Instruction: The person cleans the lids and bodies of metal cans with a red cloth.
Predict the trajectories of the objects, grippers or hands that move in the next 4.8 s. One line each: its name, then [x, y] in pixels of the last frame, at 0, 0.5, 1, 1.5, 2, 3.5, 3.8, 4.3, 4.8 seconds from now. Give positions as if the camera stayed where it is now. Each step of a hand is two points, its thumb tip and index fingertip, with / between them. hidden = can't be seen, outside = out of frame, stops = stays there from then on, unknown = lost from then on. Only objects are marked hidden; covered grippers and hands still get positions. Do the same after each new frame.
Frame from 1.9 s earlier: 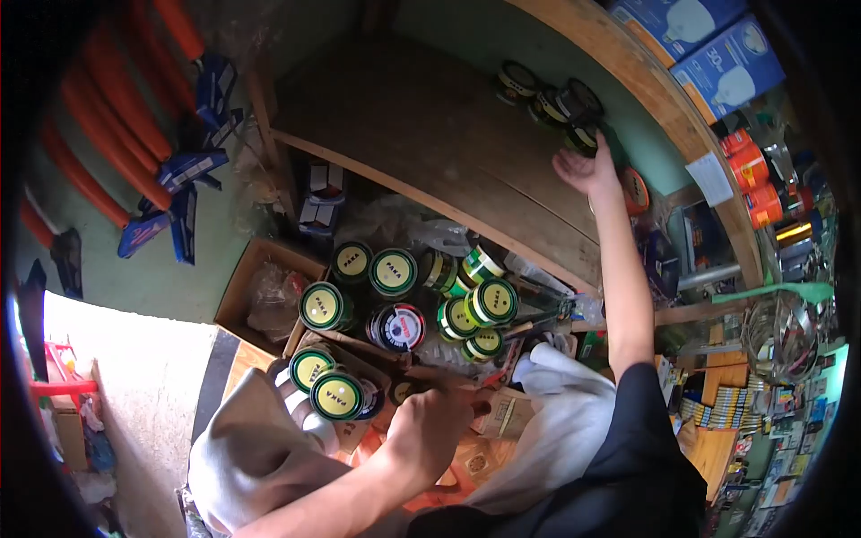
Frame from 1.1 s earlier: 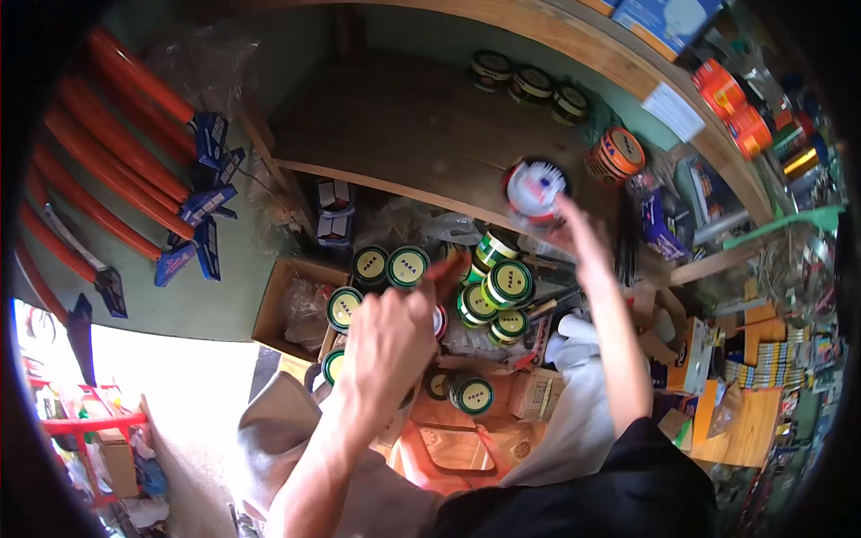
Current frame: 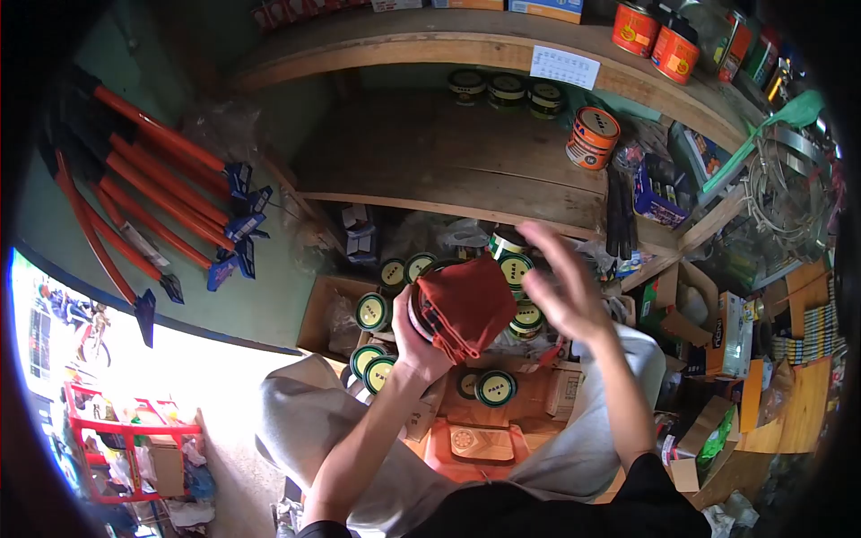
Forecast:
black and white metal can with gold base: [428, 312] [436, 329] [427, 296] [422, 304] [425, 295] [474, 285] [456, 288] [471, 304] [462, 304]
red cloth: [467, 305] [447, 330] [445, 316] [444, 324] [453, 314] [521, 288] [501, 290] [506, 282] [499, 291]
left hand: [411, 284]/[458, 270] [417, 300]/[455, 295] [401, 276]/[438, 267] [400, 284]/[438, 272] [400, 273]/[440, 267] [431, 286]/[468, 277] [425, 282]/[425, 257] [491, 316]/[449, 277] [465, 297]/[440, 280]
right hand: [521, 283]/[530, 227] [439, 347]/[420, 311] [448, 338]/[432, 294] [442, 341]/[427, 304] [450, 338]/[436, 298] [531, 259]/[508, 237] [507, 268]/[487, 253] [527, 238]/[493, 242] [498, 263]/[470, 274]

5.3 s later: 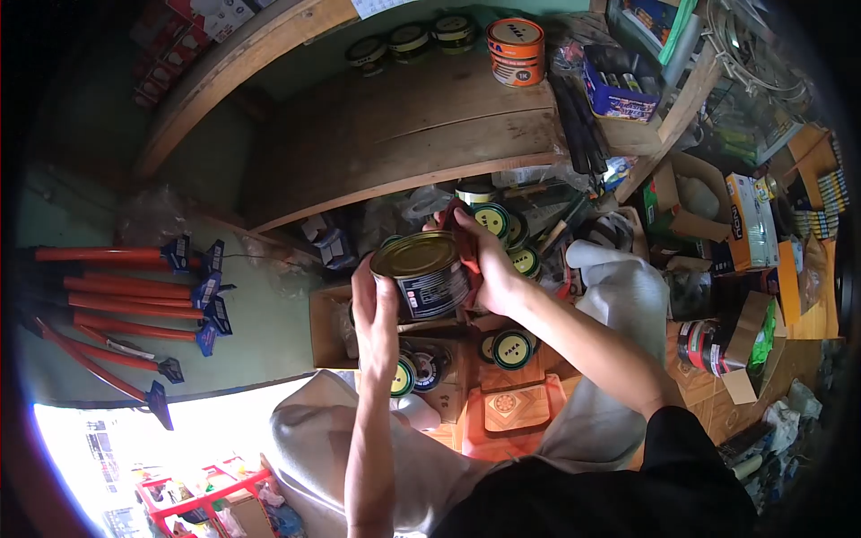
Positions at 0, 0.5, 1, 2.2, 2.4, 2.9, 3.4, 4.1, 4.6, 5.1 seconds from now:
black and white metal can with gold base: [422, 276] [427, 286] [429, 276] [413, 283] [432, 280] [438, 292] [436, 282] [434, 298] [442, 318] [440, 304]
red cloth: [464, 250] [463, 242] [473, 258] [450, 279] [475, 248] [479, 258] [477, 246] [469, 248] [471, 243] [516, 197]
left hand: [385, 274]/[380, 251] [398, 292]/[400, 252] [405, 273]/[383, 245] [392, 277]/[386, 254] [410, 292]/[389, 241] [409, 286]/[407, 252] [396, 276]/[394, 238] [367, 284]/[388, 244] [388, 293]/[438, 275] [393, 288]/[440, 266]
right hand: [456, 214]/[434, 223] [465, 208]/[432, 223] [467, 212]/[438, 227] [450, 227]/[426, 247] [459, 203]/[431, 226] [461, 216]/[432, 235] [462, 213]/[435, 229] [470, 215]/[425, 230] [484, 201]/[424, 212] [542, 141]/[486, 121]

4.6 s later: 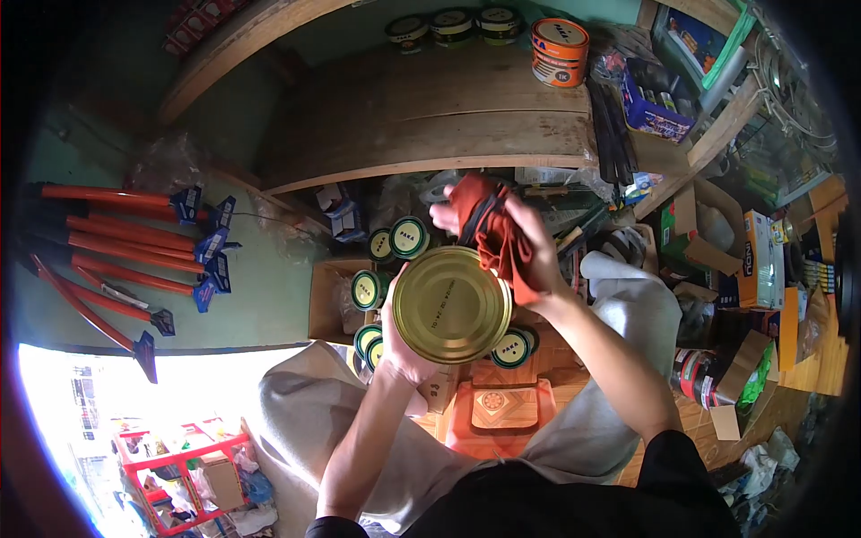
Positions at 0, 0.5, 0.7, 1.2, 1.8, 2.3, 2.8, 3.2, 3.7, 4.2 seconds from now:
black and white metal can with gold base: [451, 304] [450, 289] [451, 304] [435, 286] [398, 276] [413, 282] [421, 280] [405, 285] [413, 284] [421, 293]
red cloth: [494, 231] [544, 192] [462, 239] [441, 245] [403, 276] [441, 269] [451, 258] [433, 290] [424, 297] [462, 239]
left hand: [398, 271]/[453, 260] [406, 267]/[456, 251] [411, 269]/[454, 254] [401, 258]/[426, 245] [374, 263]/[402, 239] [380, 258]/[404, 239] [378, 259]/[405, 241] [358, 265]/[396, 249] [372, 264]/[408, 254] [353, 265]/[405, 239]
right hand: [514, 190]/[450, 193] [579, 141]/[526, 113] [480, 198]/[437, 204] [433, 227]/[440, 230] [395, 265]/[403, 269] [426, 254]/[436, 251] [445, 256]/[454, 246] [426, 310]/[435, 301] [421, 300]/[437, 298] [475, 202]/[447, 216]

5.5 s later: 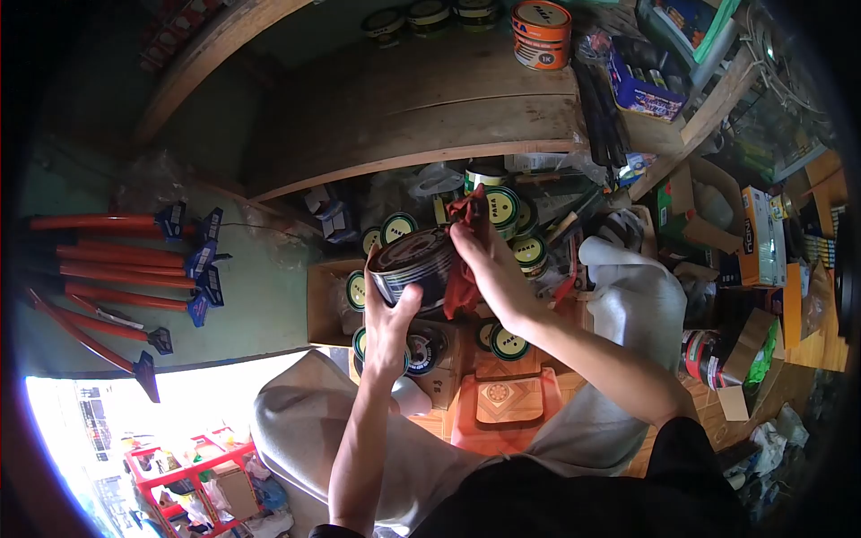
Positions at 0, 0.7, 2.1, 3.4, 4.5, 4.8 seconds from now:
black and white metal can with gold base: [413, 269] [432, 280] [401, 269] [407, 307] [402, 273] [417, 261]
red cloth: [465, 256] [465, 222] [449, 261] [415, 275] [455, 275] [461, 320]
left hand: [405, 276]/[403, 252] [380, 286]/[413, 244] [382, 269]/[374, 236] [371, 279]/[406, 258] [382, 258]/[374, 227] [339, 260]/[350, 222]
right hand: [456, 227]/[451, 227] [482, 205]/[443, 211] [454, 220]/[426, 218] [400, 336]/[384, 282] [454, 223]/[425, 236] [471, 223]/[430, 244]

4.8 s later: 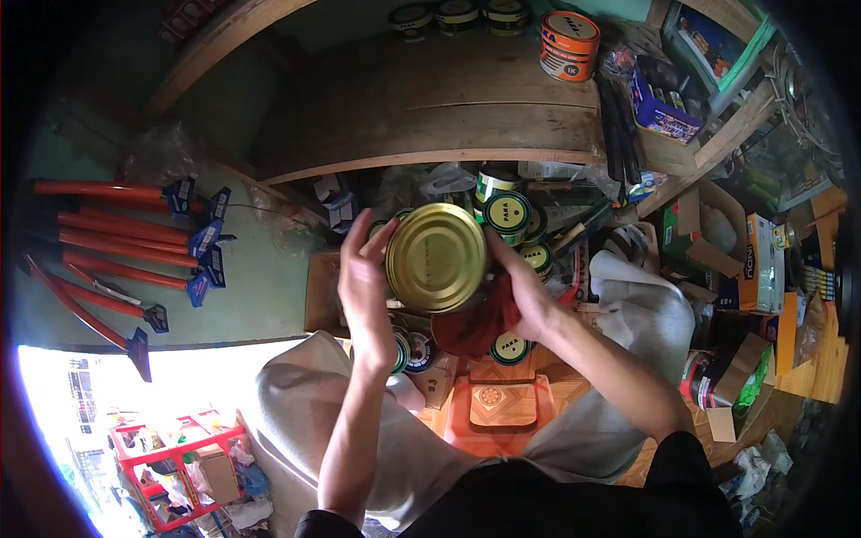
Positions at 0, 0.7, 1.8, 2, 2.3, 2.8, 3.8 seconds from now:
black and white metal can with gold base: [436, 258] [443, 284] [428, 284] [424, 298] [415, 288] [413, 266] [458, 190]
red cloth: [474, 320] [526, 217] [451, 254] [434, 250] [422, 289] [450, 306] hidden
left hand: [361, 250]/[369, 213] [385, 264]/[456, 241] [377, 259]/[416, 243] [390, 269]/[424, 258] [371, 265]/[409, 254] [372, 241]/[381, 225] [484, 237]/[479, 186]
right hand: [492, 225]/[447, 242] [517, 184]/[510, 193] [442, 262]/[458, 241] [422, 271]/[435, 251] [424, 303]/[426, 266] [458, 332]/[468, 318] [476, 384]/[478, 383]

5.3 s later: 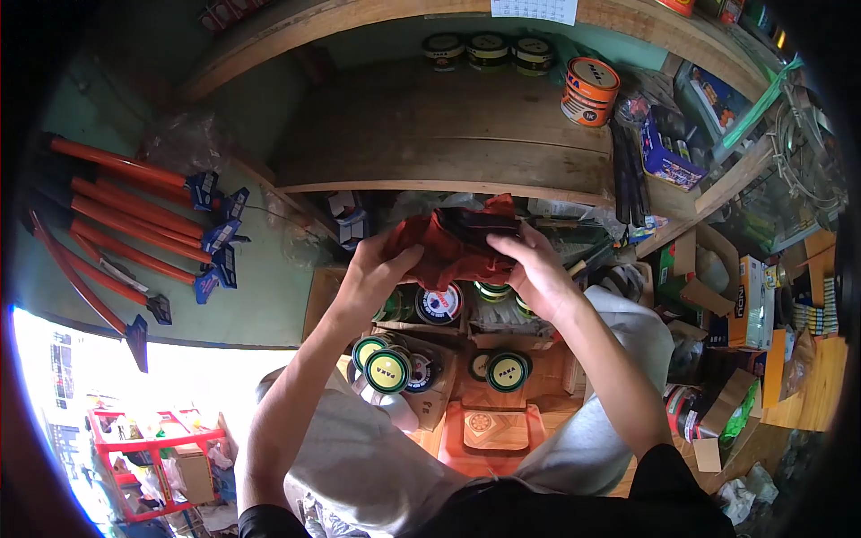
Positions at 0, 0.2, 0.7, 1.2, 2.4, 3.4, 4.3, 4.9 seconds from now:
red cloth: [448, 246] [451, 251] [485, 249] [506, 318] [461, 248] [459, 287] [465, 275] [455, 294]
left hand: [420, 251]/[429, 234] [416, 255]/[418, 235] [443, 274]/[439, 236] [496, 330]/[490, 327] [450, 262]/[456, 237] [435, 252]/[448, 244] [438, 241]/[446, 236] [439, 284]/[431, 269]
right hand: [497, 235]/[485, 216] [491, 239]/[484, 220] [506, 230]/[498, 217] [502, 284]/[492, 279] [484, 261]/[480, 251] [489, 272]/[469, 244] [478, 261]/[465, 253] [461, 279]/[457, 268]

